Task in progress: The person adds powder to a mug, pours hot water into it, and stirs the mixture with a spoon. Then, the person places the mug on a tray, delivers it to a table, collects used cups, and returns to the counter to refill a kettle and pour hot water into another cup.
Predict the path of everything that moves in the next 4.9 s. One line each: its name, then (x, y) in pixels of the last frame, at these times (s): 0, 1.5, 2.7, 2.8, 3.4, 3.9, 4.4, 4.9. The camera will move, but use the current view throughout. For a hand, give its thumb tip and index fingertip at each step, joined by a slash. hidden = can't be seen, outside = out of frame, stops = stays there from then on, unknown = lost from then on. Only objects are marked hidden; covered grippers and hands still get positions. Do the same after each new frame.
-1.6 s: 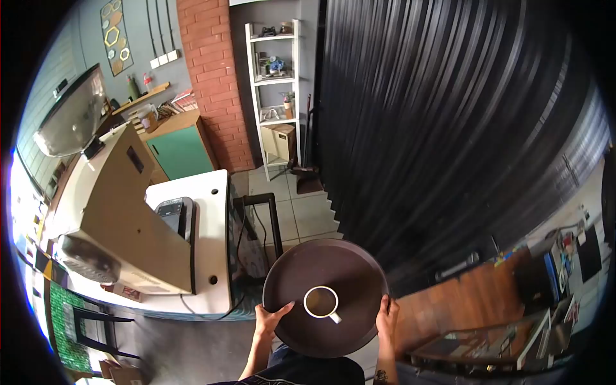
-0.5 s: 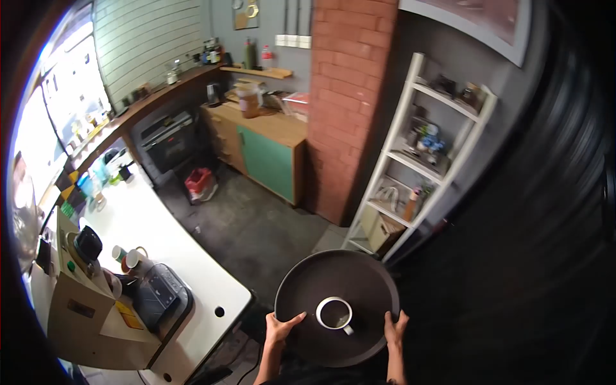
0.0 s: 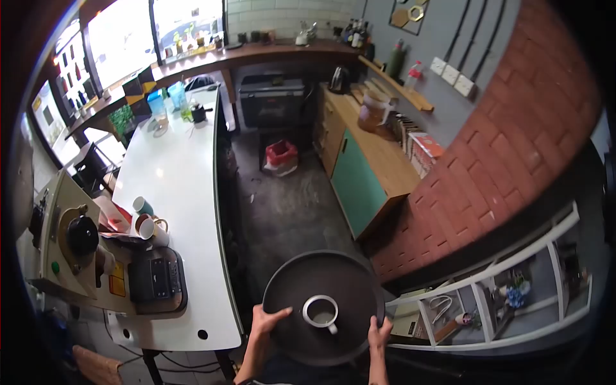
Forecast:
round dark brown tray: (323, 308) (371, 165) (382, 155) (382, 155) (382, 155) hidden hidden hidden
plain white mug: (321, 312) (369, 167) (380, 151) (372, 145) (271, 137) (204, 149) (185, 156) (167, 176)
left hand: (289, 314)/(283, 306) (348, 154)/(347, 163) (347, 155)/(344, 164) (335, 155)/(334, 163) (262, 145)/(257, 146) (215, 149)/(193, 149) (193, 151)/(176, 159) (176, 174)/(160, 184)
right hand: (372, 320)/(376, 321) (399, 177)/(400, 181) (381, 157)/(381, 158) (375, 152)/(374, 153) (279, 141)/(281, 143) (212, 146)/(219, 152) (192, 150)/(202, 153) (174, 167)/(185, 171)

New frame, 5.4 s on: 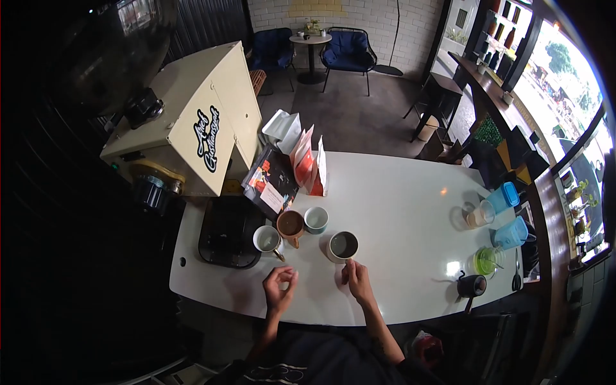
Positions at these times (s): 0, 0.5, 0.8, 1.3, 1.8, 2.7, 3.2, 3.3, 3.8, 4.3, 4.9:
plain white mug: (342, 246) (341, 246) (342, 248) (342, 248) (356, 252) (363, 253) (383, 260) (384, 262) (390, 267) (342, 261) (303, 235)
white mug with gold handle: (268, 240) (268, 240) (267, 240) (273, 239) (290, 235) (308, 225) (336, 224) (343, 224) (367, 220) stops
brown mug: (291, 225) (291, 225) (291, 225) (292, 220) (296, 209) (320, 205) (348, 205) (354, 205) (376, 202) stops
teal cup with white inside: (316, 220) (316, 220) (316, 220) (318, 218) (319, 218) (338, 223) (365, 225) (371, 226) (390, 228) stops
left hand: (298, 277)/(294, 270) (272, 254)/(247, 233) (281, 247)/(258, 225) (289, 247)/(269, 220) (307, 245)/(286, 211) (321, 240)/(310, 199) (348, 239)/(338, 201) (355, 239)/(344, 200) (379, 237)/(364, 197) (314, 262)/(313, 237) (310, 250)/(291, 222)
right hand: (351, 258)/(345, 275) (351, 259)/(345, 274) (351, 261)/(345, 275) (354, 260)/(348, 275) (369, 263)/(361, 276) (376, 264)/(367, 277) (394, 272)/(383, 285) (396, 274)/(385, 286) (399, 279)/(388, 292) (350, 272)/(346, 287) (350, 260)/(349, 257)

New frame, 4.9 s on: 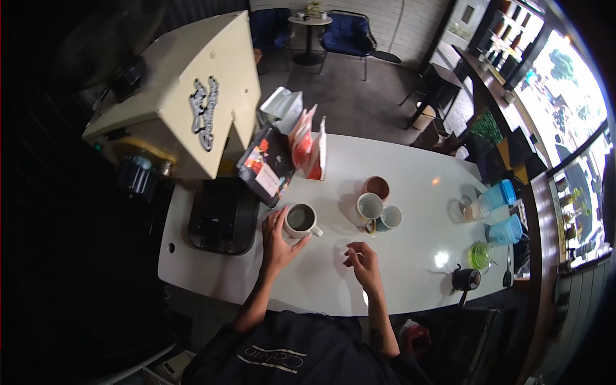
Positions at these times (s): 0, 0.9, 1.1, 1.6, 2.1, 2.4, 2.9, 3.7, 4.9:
teal cup with white inside: (389, 218) (393, 221) (409, 231) (437, 247) stops
small black gooseneck kettle: (466, 279) (466, 279) (466, 279) (466, 279) (466, 279) (466, 279) (466, 279) (466, 279) (477, 357)
small black lid with wooden knob: (474, 279) (474, 279) (474, 279) (474, 279) (474, 279) (475, 278) (491, 292) (478, 285) (478, 285)
left hand: (308, 238)/(289, 207) (313, 242)/(310, 215) (342, 252)/(344, 233) (395, 286)/(403, 263) (441, 263)/(440, 233) (450, 259)/(448, 239) (450, 261)/(446, 237) (464, 298)/(458, 301) (468, 365)/(467, 365)
right hand: (350, 249)/(348, 246) (383, 232)/(397, 210) (398, 240)/(414, 222) (440, 281)/(448, 273) (471, 296)/(486, 288) (475, 283)/(486, 277) (492, 293)/(499, 291) (482, 293)/(488, 290) outside

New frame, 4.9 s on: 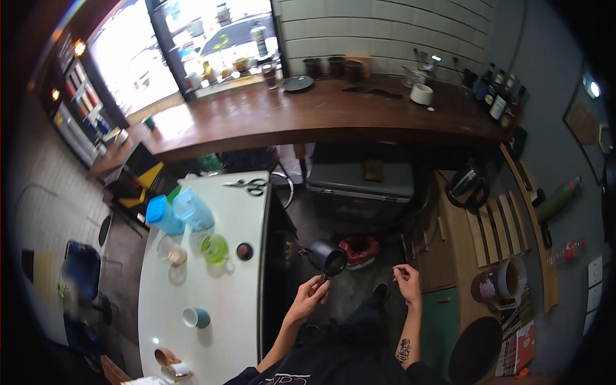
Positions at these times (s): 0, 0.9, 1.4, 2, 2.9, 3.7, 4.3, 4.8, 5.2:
small black gooseneck kettle: (327, 258) (435, 209) (438, 190) (433, 183) (427, 186) (382, 198) (342, 224) (340, 233) (345, 232)
steel and black electric kettle: (468, 188) (468, 188) (466, 185) (463, 189) (465, 183) (427, 183) (379, 227) (377, 230) (382, 227)
left hand: (328, 283)/(333, 278) (429, 207)/(430, 218) (429, 184)/(432, 197) (428, 178)/(431, 189) (425, 187)/(430, 195) (375, 204)/(386, 213) (335, 234)/(351, 241) (334, 243)/(349, 252) (338, 242)/(353, 250)
right hand: (395, 269)/(394, 269) (479, 202)/(490, 197) (478, 194)/(481, 192) (473, 200)/(478, 198) (478, 194)/(480, 197) (453, 190)/(456, 192) (409, 225)/(414, 223) (405, 225)/(411, 224) (407, 218)/(411, 217)

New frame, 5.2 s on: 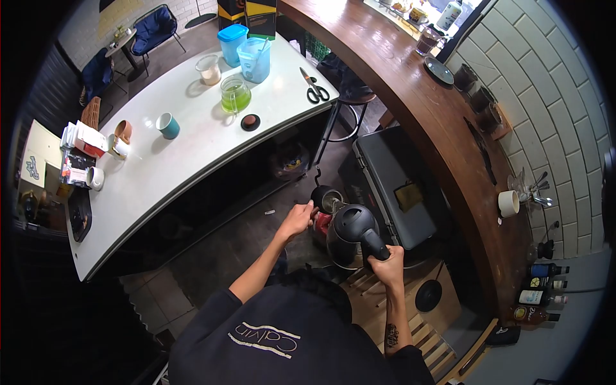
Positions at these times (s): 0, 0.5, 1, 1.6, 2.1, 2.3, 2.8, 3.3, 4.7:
steel and black electric kettle: (352, 235) (363, 237) (370, 237) (373, 232) (370, 231) stops
right hand: (372, 256)/(375, 260) (383, 255)/(388, 256) (391, 252)/(395, 251) (392, 244)/(396, 244) (389, 242)/(393, 241) (389, 241)/(393, 240) (389, 241)/(393, 240) (389, 242)/(394, 241) (386, 247)/(390, 248)

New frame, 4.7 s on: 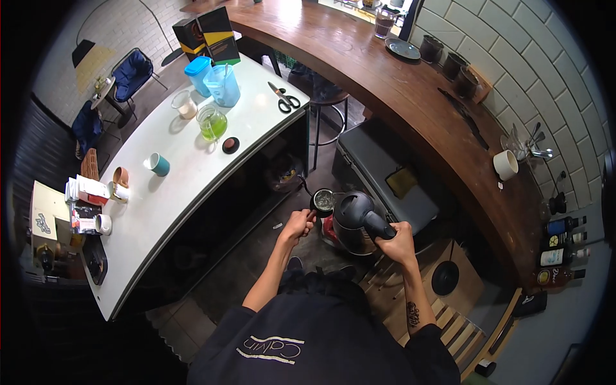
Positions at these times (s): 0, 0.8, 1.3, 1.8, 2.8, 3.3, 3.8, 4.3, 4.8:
small black gooseneck kettle: (322, 202) (353, 207) (371, 216) (377, 222) (372, 222) (318, 204) (229, 184) (194, 162) (184, 154)
steel and black electric kettle: (357, 221) (448, 249) (468, 283) (465, 284) (460, 282) (454, 285) (454, 285) hidden hidden
left hand: (308, 209)/(313, 220) (333, 209)/(333, 221) (350, 215)/(349, 227) (356, 222)/(356, 234) (351, 223)/(351, 236) (299, 207)/(302, 223) (220, 196)/(228, 209) (192, 179)/(199, 185) (183, 171)/(190, 177)
right hand: (379, 238)/(384, 238) (452, 283)/(452, 292) (460, 302)/(458, 306) (459, 299)/(460, 301) (457, 296)/(462, 303) (414, 255)/(420, 251) (290, 183)/(291, 181) (227, 148)/(227, 137) (223, 148)/(225, 138)

